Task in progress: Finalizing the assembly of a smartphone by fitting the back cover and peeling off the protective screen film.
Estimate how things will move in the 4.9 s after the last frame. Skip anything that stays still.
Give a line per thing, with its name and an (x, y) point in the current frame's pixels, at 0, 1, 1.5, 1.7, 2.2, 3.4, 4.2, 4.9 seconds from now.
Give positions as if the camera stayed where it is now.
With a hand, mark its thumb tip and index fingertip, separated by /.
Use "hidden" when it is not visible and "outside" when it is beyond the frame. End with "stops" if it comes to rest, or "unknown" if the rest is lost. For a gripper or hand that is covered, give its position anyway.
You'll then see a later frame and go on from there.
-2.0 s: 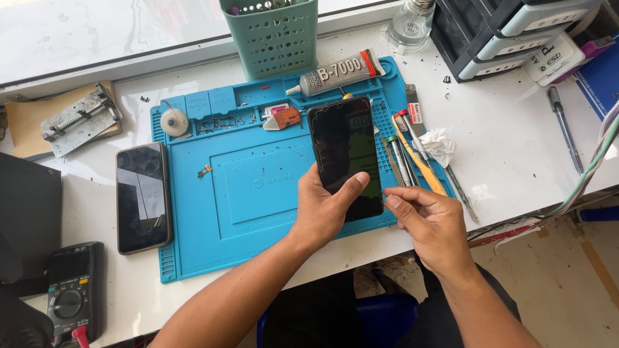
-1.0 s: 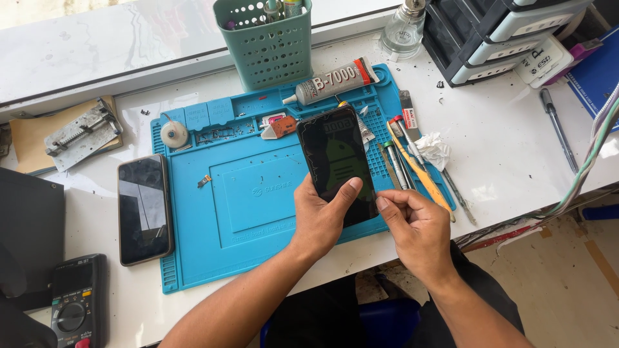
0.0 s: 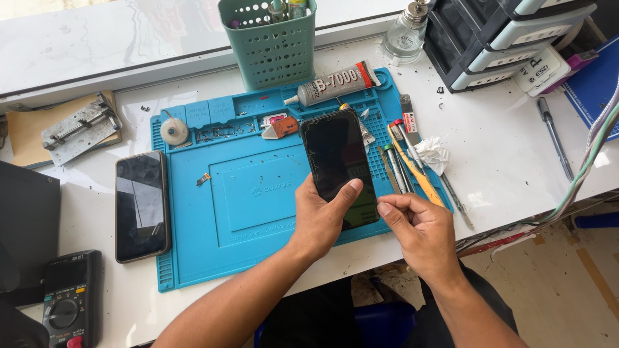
black smartphone without a case: (339, 170) (353, 178) (343, 173) (348, 178) (352, 180) (354, 206) (349, 192) (351, 191)
left hand: (355, 175)/(350, 174) (368, 186)/(361, 185) (364, 180)/(354, 180) (370, 194)/(358, 189) (367, 196)/(369, 184) (373, 211)/(365, 189) (368, 199)/(365, 184) (378, 195)/(365, 192)
right hand: (380, 204)/(377, 201) (381, 201)/(381, 203) (378, 217)/(381, 196) (382, 218)/(380, 206) (508, 188)/(509, 176) (586, 53)/(609, 60) unknown

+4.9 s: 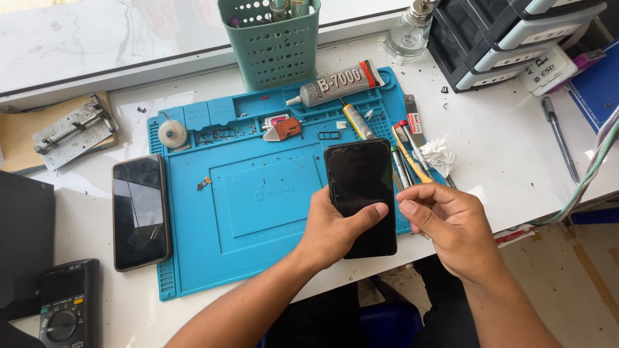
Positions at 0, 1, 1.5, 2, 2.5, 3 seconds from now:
black smartphone without a case: (361, 198) (360, 198) (361, 200) (363, 207) (375, 224) (372, 232)
left hand: (389, 202)/(375, 199) (388, 200)/(378, 196) (384, 202)/(379, 190) (379, 202)/(379, 192) (384, 214)/(385, 214) (380, 217)/(394, 223)
right hand: (406, 202)/(399, 197) (397, 203)/(395, 197) (393, 203)/(393, 195) (392, 213)/(391, 200) (394, 241)/(383, 197) (401, 235)/(383, 203)

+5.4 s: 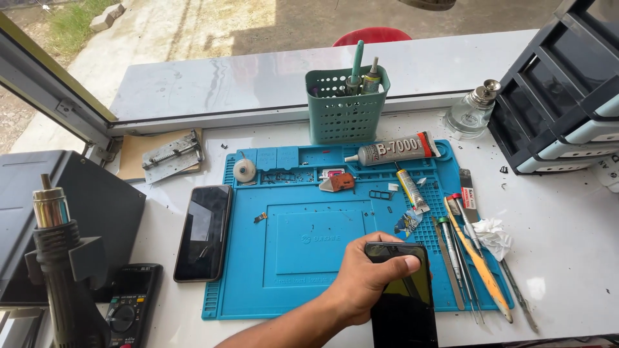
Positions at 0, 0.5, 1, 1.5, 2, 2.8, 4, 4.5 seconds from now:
black smartphone without a case: (402, 304) (402, 305) (397, 290) (402, 300) (402, 298) (401, 294) (403, 321) (392, 338)
left hand: (417, 259)/(404, 251) (419, 258)/(405, 249) (408, 245)/(396, 238) (422, 256)/(412, 248) (422, 258)/(411, 251) (420, 257)/(410, 251) (433, 270)/(425, 273) (429, 273)/(425, 284)

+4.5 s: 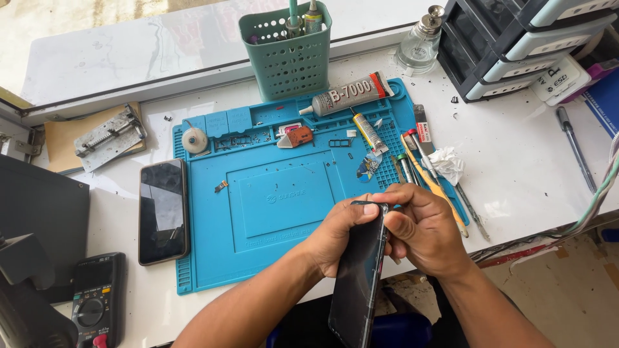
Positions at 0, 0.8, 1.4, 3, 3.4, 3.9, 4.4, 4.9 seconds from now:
black smartphone without a case: (358, 275) (362, 177) (353, 179) (338, 160) (339, 163) stops
left hand: (385, 208)/(383, 220) (350, 209)/(370, 189) (366, 198)/(354, 176) (360, 180)/(346, 163) (361, 184)/(346, 164) (364, 186)/(350, 176) (361, 181)/(348, 173) (360, 180)/(347, 175)
right hand: (387, 213)/(375, 199) (420, 196)/(402, 172) outside unknown

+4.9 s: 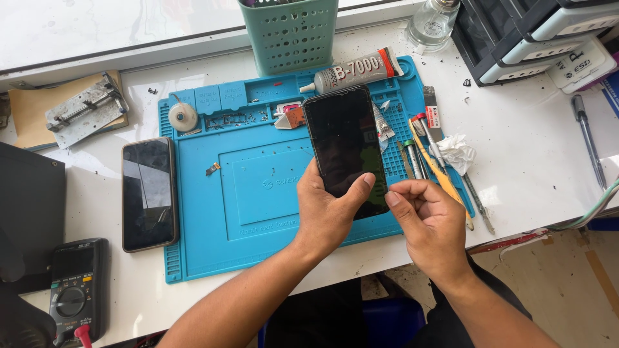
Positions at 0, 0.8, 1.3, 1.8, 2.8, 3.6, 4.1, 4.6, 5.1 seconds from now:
black smartphone without a case: (346, 153) (348, 155) (364, 168) (362, 169) (350, 188) (350, 195) (350, 192) (350, 186) (351, 192)
left hand: (369, 170)/(355, 164) (368, 171)/(354, 164) (386, 190)/(371, 180) (377, 188)/(367, 181) (365, 169)/(351, 161) (364, 174)/(348, 161) (365, 171)/(353, 160) (370, 166)/(357, 158) (370, 168)/(353, 169)
right hand: (391, 194)/(390, 189) (385, 204)/(385, 191) (392, 206)/(392, 212) (376, 235)/(391, 209) outside outside outside unknown

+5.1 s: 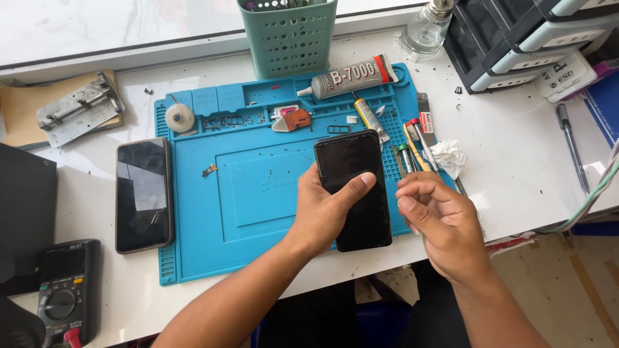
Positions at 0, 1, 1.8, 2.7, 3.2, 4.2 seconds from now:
black smartphone without a case: (354, 190) (355, 191) (360, 197) (364, 213) (371, 212) (359, 220)
left hand: (373, 167)/(357, 168) (377, 173)/(367, 169) (381, 176)/(371, 173) (386, 184)/(370, 188) (391, 189)/(374, 189) (371, 185)/(356, 167)
right hand: (405, 198)/(399, 193) (388, 196)/(390, 190) (390, 193)/(387, 188) (390, 202)/(392, 209) (391, 202)/(402, 219) (610, 50)/(605, 59)

